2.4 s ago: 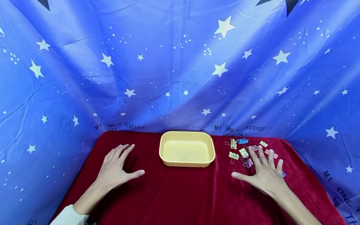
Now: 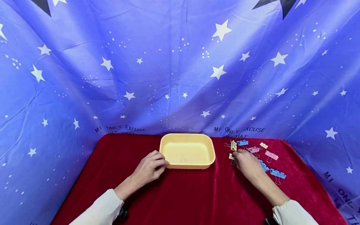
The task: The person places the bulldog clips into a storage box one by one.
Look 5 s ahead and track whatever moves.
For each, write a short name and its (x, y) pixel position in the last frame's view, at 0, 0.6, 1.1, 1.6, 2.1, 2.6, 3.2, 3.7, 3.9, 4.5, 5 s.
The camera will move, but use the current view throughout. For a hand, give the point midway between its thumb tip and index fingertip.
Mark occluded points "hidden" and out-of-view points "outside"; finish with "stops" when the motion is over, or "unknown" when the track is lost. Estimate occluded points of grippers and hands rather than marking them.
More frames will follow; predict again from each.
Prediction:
yellow bulldog clip: (232, 157) (232, 157) (232, 157) (232, 159) (227, 151) (221, 145) (208, 143) (191, 144) (187, 146) (175, 153) (172, 158)
right hand: (242, 160) (242, 161) (242, 161) (242, 159) (236, 152) (231, 145) (218, 142) (201, 143) (195, 144) (181, 151) (177, 154)

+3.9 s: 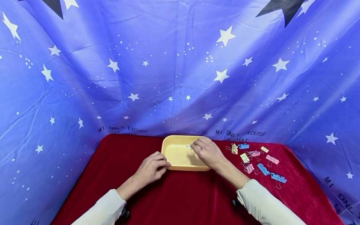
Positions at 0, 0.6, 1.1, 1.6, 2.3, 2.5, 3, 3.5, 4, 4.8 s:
yellow bulldog clip: (190, 148) (177, 154) (174, 159) (177, 161) stops
right hand: (197, 146) (183, 152) (179, 155) (188, 154) (219, 150) (227, 149) (243, 152) (248, 160) (251, 162) (249, 163)

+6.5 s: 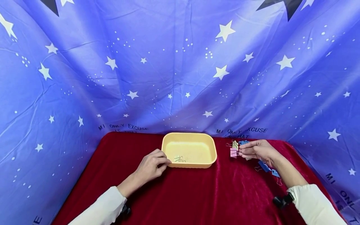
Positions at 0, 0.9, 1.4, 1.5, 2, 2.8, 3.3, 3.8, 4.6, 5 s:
pink bulldog clip: (233, 153) (218, 143) (207, 144) (206, 144) (194, 147) (181, 150) (177, 153) (171, 158) stops
right hand: (246, 151) (230, 142) (220, 142) (218, 142) (206, 144) (191, 147) (184, 149) (188, 151) (214, 148) (227, 149)

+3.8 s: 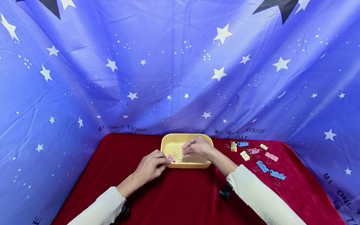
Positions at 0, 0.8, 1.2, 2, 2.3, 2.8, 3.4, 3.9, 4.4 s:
right hand: (187, 152) (212, 149) (225, 150) (245, 149) (251, 148) (255, 149) (258, 150) (257, 151) (256, 152)

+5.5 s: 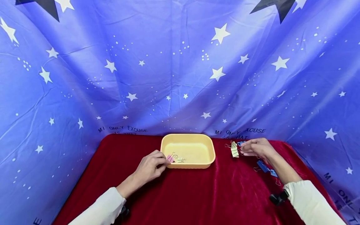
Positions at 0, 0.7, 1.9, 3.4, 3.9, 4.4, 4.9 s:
yellow bulldog clip: (235, 152) (224, 146) (201, 144) (182, 142) (176, 142) (169, 152) (169, 152)
right hand: (246, 149) (236, 144) (213, 142) (191, 140) (184, 139) (181, 140) (188, 139)

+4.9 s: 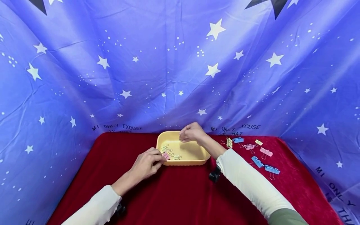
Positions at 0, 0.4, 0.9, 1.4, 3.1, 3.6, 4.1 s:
right hand: (184, 137) (199, 135) (217, 135) (236, 139) unknown

